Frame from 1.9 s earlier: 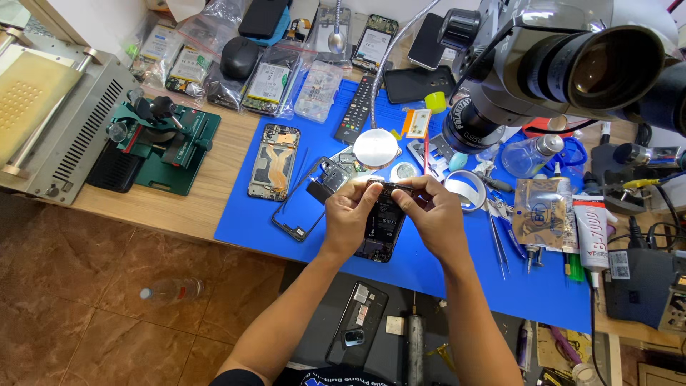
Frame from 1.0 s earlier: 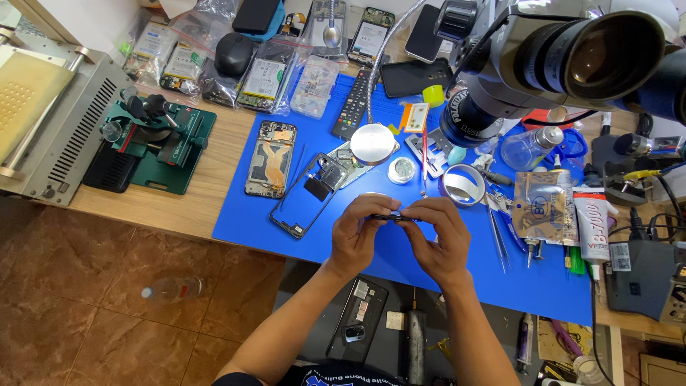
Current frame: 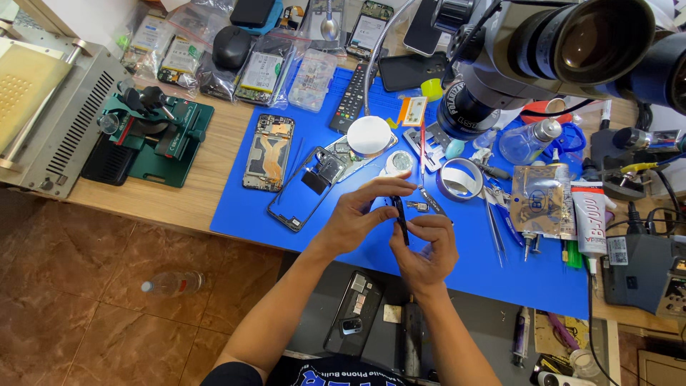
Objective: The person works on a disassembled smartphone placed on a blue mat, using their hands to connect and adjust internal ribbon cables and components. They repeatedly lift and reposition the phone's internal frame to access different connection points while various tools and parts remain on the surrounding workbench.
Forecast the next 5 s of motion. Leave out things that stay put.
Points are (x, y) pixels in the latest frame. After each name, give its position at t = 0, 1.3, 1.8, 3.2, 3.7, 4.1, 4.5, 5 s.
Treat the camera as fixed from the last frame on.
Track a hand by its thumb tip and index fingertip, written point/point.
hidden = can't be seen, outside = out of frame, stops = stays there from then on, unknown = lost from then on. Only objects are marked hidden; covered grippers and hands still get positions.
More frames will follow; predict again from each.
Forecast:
opened smartphone with black battery: (401, 218) (420, 228) (418, 227) (420, 226) (418, 225) (410, 229) (403, 236) (401, 241)
left hand: (402, 210)/(412, 189) (422, 254)/(428, 222) (418, 237)/(425, 229) (418, 238)/(425, 227) (418, 231)/(424, 224) (413, 225)/(419, 206) (407, 231)/(430, 208) (404, 235)/(430, 210)
right hand: (397, 221)/(406, 226) (434, 238)/(435, 230) (433, 240)/(429, 229) (431, 241)/(425, 232) (434, 238)/(426, 227) (410, 253)/(420, 236) (389, 256)/(408, 247) (388, 261)/(409, 252)

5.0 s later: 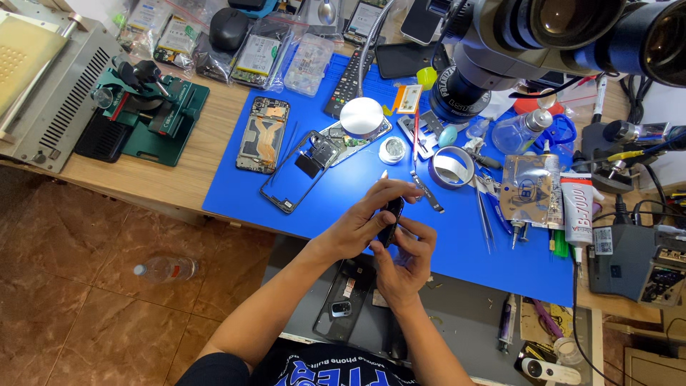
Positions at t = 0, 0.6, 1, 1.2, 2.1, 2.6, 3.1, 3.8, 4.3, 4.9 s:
opened smartphone with black battery: (390, 220) (388, 218) (389, 217) (389, 217) (388, 217) (381, 209) (378, 207) (378, 205) (373, 204) (380, 203)
left hand: (392, 212)/(418, 188) (389, 213)/(414, 186) (392, 212)/(409, 187) (391, 212)/(408, 186) (392, 212)/(407, 188) (389, 229)/(389, 201) (399, 237)/(403, 228) (385, 219)/(389, 209) (380, 219)/(385, 211) (401, 246)/(411, 237)
right hand: (378, 242)/(398, 232) (376, 242)/(397, 231) (382, 241)/(398, 228) (382, 241)/(399, 227) (383, 240)/(398, 228) (407, 227)/(397, 217) (418, 227)/(403, 224) (405, 212)/(402, 206) (400, 216)/(396, 208) (419, 229)/(415, 214)

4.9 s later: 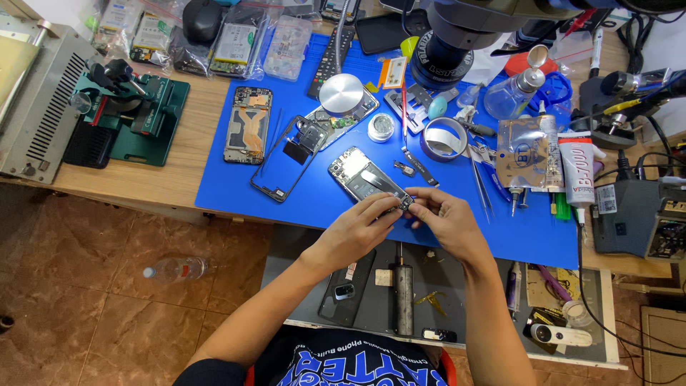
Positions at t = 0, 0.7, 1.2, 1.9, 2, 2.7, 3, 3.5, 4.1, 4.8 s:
opened smartphone with black battery: (370, 182) (357, 184) (347, 191) stops
small dark phone component: (404, 168) (404, 168) (407, 160) (411, 150) (409, 150) (400, 177) (388, 197) (377, 194) hidden hidden
left hand: (394, 224)/(402, 213) (386, 211)/(398, 196) (379, 207)/(384, 186) (380, 212)/(384, 191) (379, 214)/(384, 190) (366, 194)/(381, 173) (356, 194)/(380, 169) (355, 196)/(380, 173) (357, 199)/(380, 186) (367, 203)/(381, 192)
right hand: (412, 205)/(407, 190) (405, 187)/(395, 173) (392, 178)/(384, 170) (410, 168)/(411, 162) (413, 166)/(410, 159) (406, 183)/(406, 175) (388, 204)/(390, 196) (382, 201)/(384, 193) (384, 206)/(384, 195) (381, 213)/(383, 200)

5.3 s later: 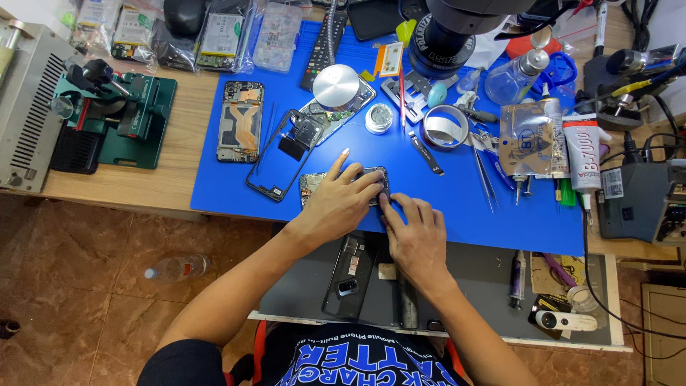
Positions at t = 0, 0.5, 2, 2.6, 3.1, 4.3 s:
left hand: (371, 196)/(382, 187) (368, 197)/(381, 187) (366, 190)/(381, 185) (355, 184)/(372, 145) (354, 182)/(371, 144) (353, 182)/(375, 149)
right hand: (385, 216)/(381, 198) (380, 222)/(382, 203) (388, 193)/(388, 189) (382, 200)/(382, 179) (385, 195)/(384, 178) (388, 187)/(385, 179)

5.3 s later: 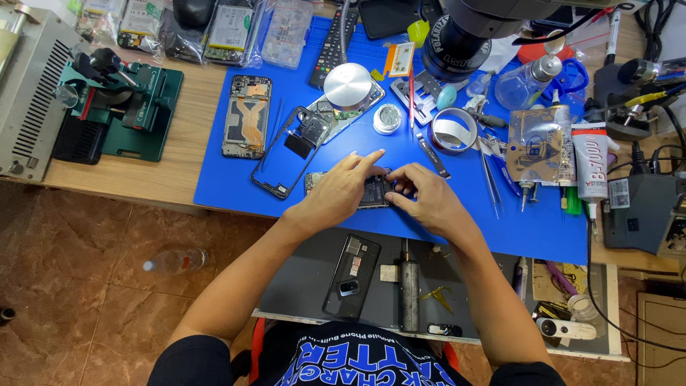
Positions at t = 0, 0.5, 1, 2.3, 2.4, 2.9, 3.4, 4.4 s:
opened smartphone with black battery: (349, 191) (350, 190) (350, 187) (353, 189) (352, 189) (356, 191) (370, 193) (369, 182)
left hand: (358, 181)/(382, 151) (370, 185)/(384, 185) (368, 191)/(385, 184) (360, 215)/(362, 166) (360, 217)/(358, 171) (382, 185)/(371, 173) (382, 160)/(374, 154) (364, 143)/(369, 133)
right hand: (388, 197)/(389, 181) (389, 199)/(391, 192) (379, 222)/(385, 193) (375, 225)/(388, 195) (373, 227)/(387, 195) (384, 214)/(390, 194) (393, 152)/(391, 146) (381, 137)/(379, 134)

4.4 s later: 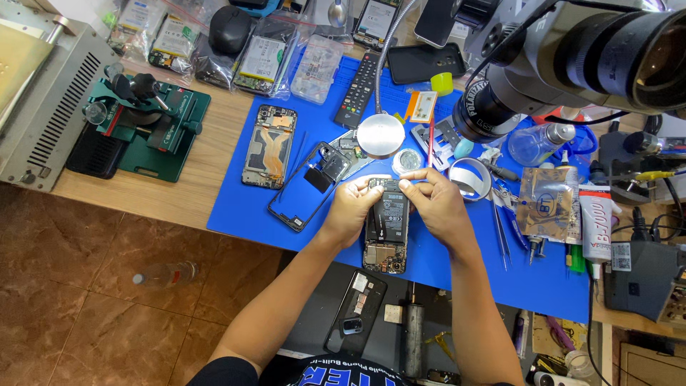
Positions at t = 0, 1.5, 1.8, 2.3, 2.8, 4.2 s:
right hand: (404, 184)/(402, 179) (395, 195)/(394, 191) (391, 194)/(394, 190) (389, 193)/(393, 190) (432, 166)/(425, 165) (391, 185)/(393, 174)

